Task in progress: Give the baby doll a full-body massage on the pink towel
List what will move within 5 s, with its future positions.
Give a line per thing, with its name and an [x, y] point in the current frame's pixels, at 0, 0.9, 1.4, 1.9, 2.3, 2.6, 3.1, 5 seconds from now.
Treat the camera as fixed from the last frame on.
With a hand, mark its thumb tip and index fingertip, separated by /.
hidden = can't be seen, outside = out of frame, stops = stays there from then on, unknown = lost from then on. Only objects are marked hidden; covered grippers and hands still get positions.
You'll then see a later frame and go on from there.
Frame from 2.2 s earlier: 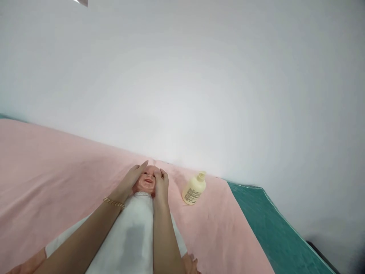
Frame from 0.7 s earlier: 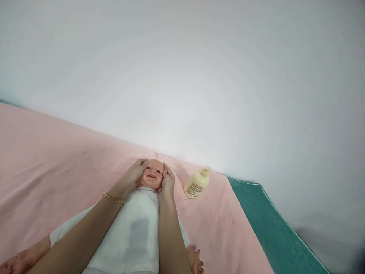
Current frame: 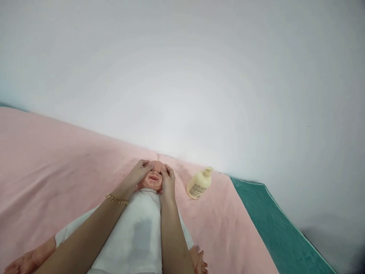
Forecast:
right hand: [162, 166]/[164, 163] [162, 166]/[164, 164] [166, 167]/[164, 163] [160, 167]/[164, 165] [164, 167]/[165, 164] [166, 167]/[165, 164] [161, 166]/[164, 165] [166, 173]/[165, 168]

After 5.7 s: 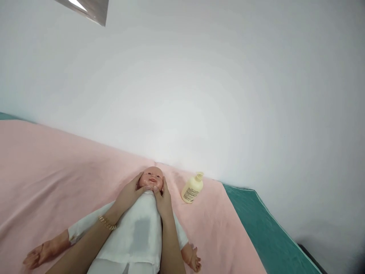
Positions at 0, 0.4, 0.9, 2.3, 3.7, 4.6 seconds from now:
left hand: [149, 184]/[147, 171] [145, 179]/[143, 171] [152, 186]/[147, 171] [145, 179]/[144, 171] stops
right hand: [155, 185]/[164, 175] [162, 182]/[164, 175] [152, 187]/[164, 176] [160, 182]/[165, 176] unknown

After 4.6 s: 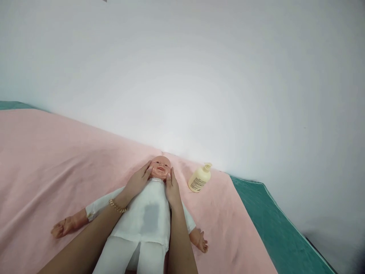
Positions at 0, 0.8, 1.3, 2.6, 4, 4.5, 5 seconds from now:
left hand: [153, 165]/[152, 160] [156, 169]/[152, 159] [158, 169]/[152, 160] [189, 157]/[183, 167] unknown
right hand: [170, 171]/[172, 166] [167, 171]/[173, 166] [164, 171]/[172, 166] [208, 177]/[219, 165] unknown

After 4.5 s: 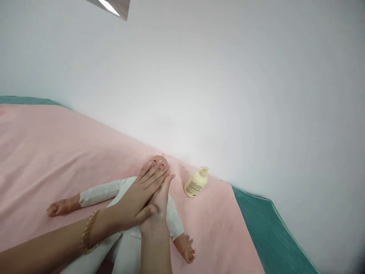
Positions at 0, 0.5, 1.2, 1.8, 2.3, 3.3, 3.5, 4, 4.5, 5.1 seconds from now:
right hand: [170, 177]/[158, 158] [175, 175]/[159, 164] [139, 200]/[144, 182] [163, 191]/[165, 179] [130, 221]/[115, 222] [158, 194]/[160, 185] [160, 193]/[161, 183] [120, 221]/[109, 215] [137, 201]/[146, 182] [159, 197]/[163, 187]

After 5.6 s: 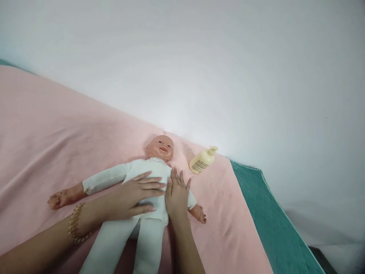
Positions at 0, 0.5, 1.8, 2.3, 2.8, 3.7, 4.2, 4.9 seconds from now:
baby doll in white outfit: [146, 191] [146, 192] [145, 192] [145, 200] [148, 203] [143, 203] [144, 200] [144, 208]
left hand: [154, 206]/[167, 191] [145, 173]/[145, 158] unknown
right hand: [171, 179]/[172, 169] [170, 179]/[172, 169] [211, 199]/[204, 199] [203, 195]/[207, 186] [163, 213]/[161, 199] [206, 201]/[208, 192] [210, 200]/[208, 192] [157, 214]/[151, 206]

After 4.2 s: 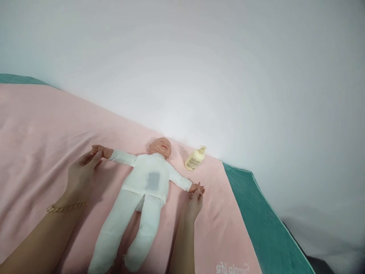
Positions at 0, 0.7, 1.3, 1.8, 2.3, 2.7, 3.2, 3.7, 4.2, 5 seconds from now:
baby doll in white outfit: [148, 183] [148, 186] [148, 183] [148, 183] [148, 183] [147, 182] [145, 190] [147, 188] stops
left hand: [103, 153]/[100, 151] [139, 184]/[146, 184] unknown
right hand: [200, 187]/[199, 183] [157, 191]/[153, 182] [191, 184]/[194, 180] [199, 187]/[199, 183] [198, 188]/[198, 184] [195, 192]/[197, 187] [166, 179]/[168, 172] [153, 187]/[152, 185] [188, 197]/[189, 191] [188, 195]/[189, 190]

